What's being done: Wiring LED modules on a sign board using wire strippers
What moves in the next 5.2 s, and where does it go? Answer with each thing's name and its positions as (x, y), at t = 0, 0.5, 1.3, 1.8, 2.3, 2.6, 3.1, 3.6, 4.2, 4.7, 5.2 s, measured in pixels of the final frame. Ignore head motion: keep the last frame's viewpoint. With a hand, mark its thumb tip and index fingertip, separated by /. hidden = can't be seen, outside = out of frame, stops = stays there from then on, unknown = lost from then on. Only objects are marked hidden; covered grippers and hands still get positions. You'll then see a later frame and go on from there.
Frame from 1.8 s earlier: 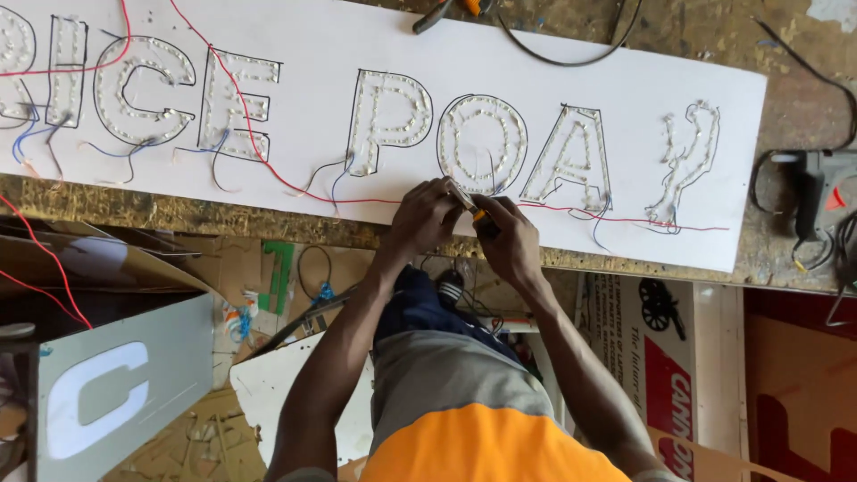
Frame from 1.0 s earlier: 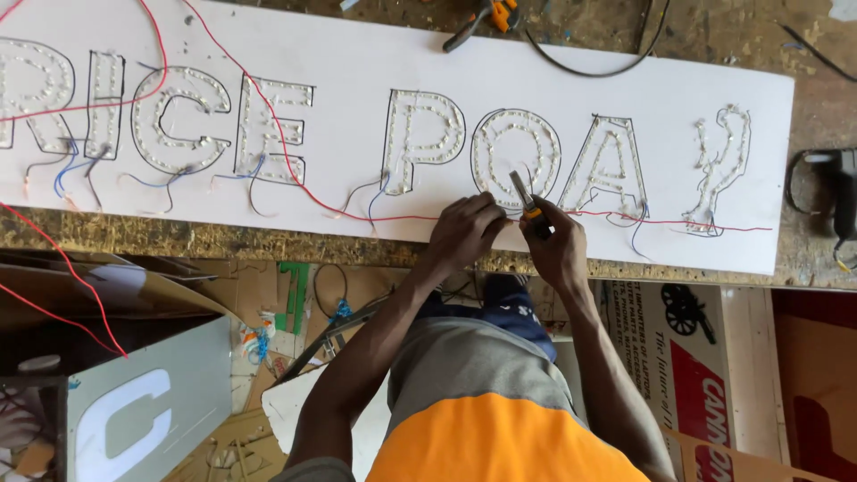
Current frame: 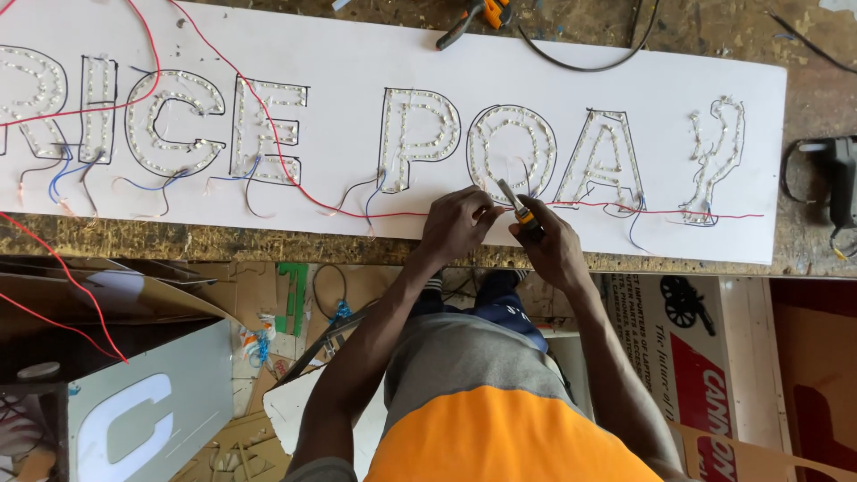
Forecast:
orange-handled combination pliers: (524, 214) (553, 227) (580, 206) (571, 212) (583, 224) (580, 227) (574, 229) (578, 240) (538, 260) (537, 255) (519, 241)
long red wire: (375, 216) (378, 214) (384, 214) (383, 214) (393, 214) (392, 216) (386, 218) (385, 220) (384, 225) stops
left hand: (504, 207)/(487, 217) (494, 206)/(493, 206) (492, 212)/(498, 212) (504, 202)/(497, 209) (508, 234)/(511, 208) (505, 235)/(505, 227) (491, 233)/(493, 231) (495, 223)/(502, 220) (492, 222)/(499, 221) (494, 226)/(503, 200) (493, 229)/(507, 189)
right hand: (512, 229)/(518, 198) (525, 245)/(528, 225) (536, 221)/(555, 181) (528, 218)/(539, 191) (526, 237)/(528, 214) (526, 240)/(527, 219) (523, 240)/(527, 224) (534, 256)/(532, 232) (515, 279)/(520, 259) (511, 275)/(515, 244) (505, 268)/(505, 225)

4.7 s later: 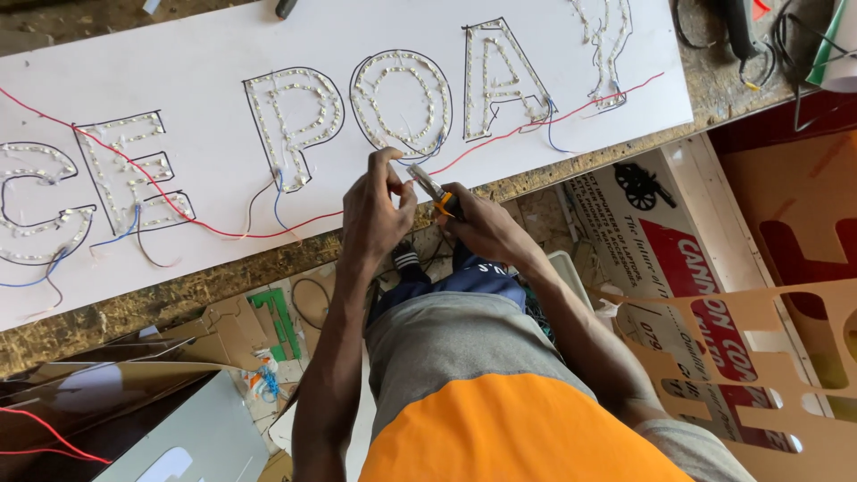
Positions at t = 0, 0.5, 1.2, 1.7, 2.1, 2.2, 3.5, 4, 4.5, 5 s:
orange-handled combination pliers: (442, 201) (415, 194) (409, 177) (412, 181) (412, 183) (412, 182) (513, 172) stops
long red wire: (291, 229) (287, 232) (279, 165) (280, 115) (274, 144) (278, 152) (289, 170) (294, 166) (312, 161) (311, 157)
left hand: (405, 187)/(400, 156) (405, 190)/(399, 144) (366, 151)/(374, 135) (366, 135)/(385, 136) (358, 141)/(363, 140) (347, 146)/(340, 155) (402, 149)/(407, 150) (409, 154)/(418, 154) (434, 174)/(438, 174) (434, 173)/(429, 158)
right hand: (443, 229)/(438, 196) (433, 224)/(419, 181) (418, 203)/(408, 174) (421, 206)/(412, 177) (416, 203)/(413, 175) (417, 207)/(414, 177) (439, 179)/(432, 154) (429, 178)/(426, 176) (449, 160)/(442, 164) (437, 148)/(434, 151)

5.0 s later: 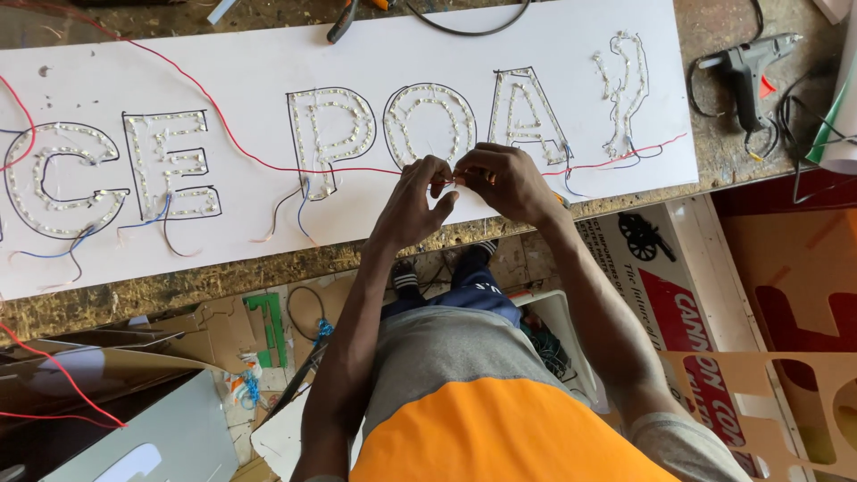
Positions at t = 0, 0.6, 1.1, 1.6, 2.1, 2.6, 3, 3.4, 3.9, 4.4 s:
long red wire: (341, 169) (345, 163) (341, 167) (333, 188) stops
left hand: (453, 199)/(451, 184) (460, 194)/(454, 174) (461, 190)/(462, 186) (453, 193)/(463, 193) (446, 185)/(447, 188) (449, 180)/(453, 185) (446, 181)/(447, 185) (450, 190)/(449, 199) (459, 184)/(462, 182) (457, 183)/(455, 191)
right hand: (461, 175)/(457, 177) (462, 183)/(458, 179) (461, 174)/(459, 173) (458, 182)/(456, 181) (466, 177)/(466, 174) (441, 192)/(450, 189) (450, 188)/(448, 192) (461, 179)/(462, 183) (460, 183)/(461, 153) (462, 188)/(451, 183)

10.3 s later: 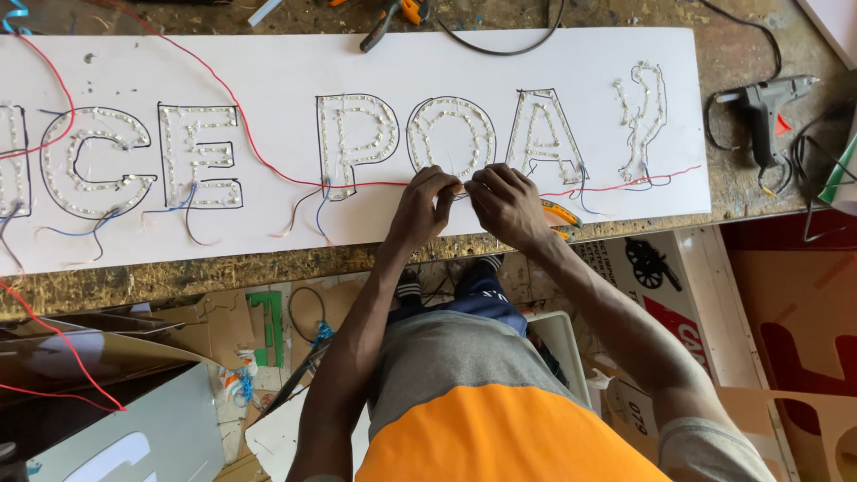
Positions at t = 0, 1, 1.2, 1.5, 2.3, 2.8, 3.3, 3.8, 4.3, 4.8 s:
right hand: (473, 185)/(470, 194) (477, 188)/(470, 190) (472, 192)/(462, 193) (474, 189)/(474, 191) (472, 189)/(473, 195) (481, 177)/(484, 184) (480, 186)/(472, 193) (478, 189)/(479, 192) (538, 145)/(539, 150) (475, 189)/(469, 195)

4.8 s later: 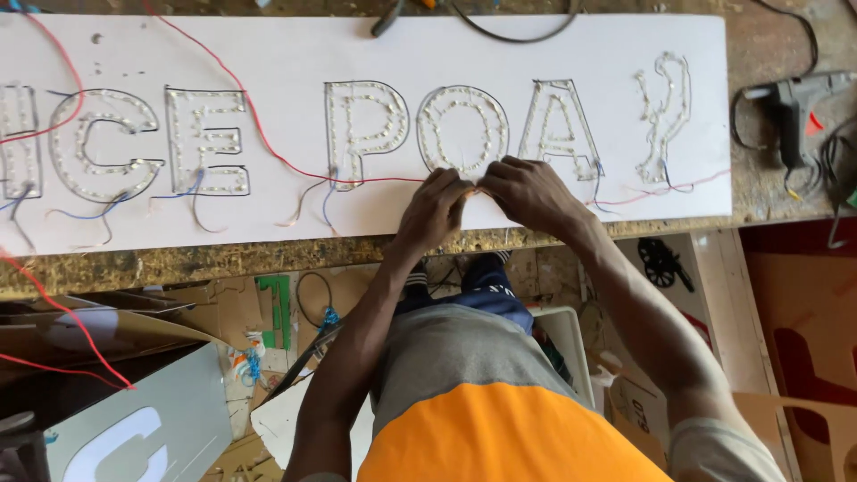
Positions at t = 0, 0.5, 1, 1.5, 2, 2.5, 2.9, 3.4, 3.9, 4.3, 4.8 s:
orange-handled combination pliers: (569, 225) (569, 225) (569, 225) (569, 225) (569, 225) (569, 225) (569, 225) (569, 225) (569, 225) (569, 225) (515, 218)
right hand: (487, 185)/(481, 190) (504, 171)/(502, 172) (479, 186)/(474, 188) (480, 192)/(475, 195) (483, 188)/(484, 199) (483, 172)/(490, 183) (482, 185)/(478, 192) (481, 187)/(481, 189) (482, 189)/(479, 208) (491, 200)/(484, 199) (527, 186)/(530, 187)

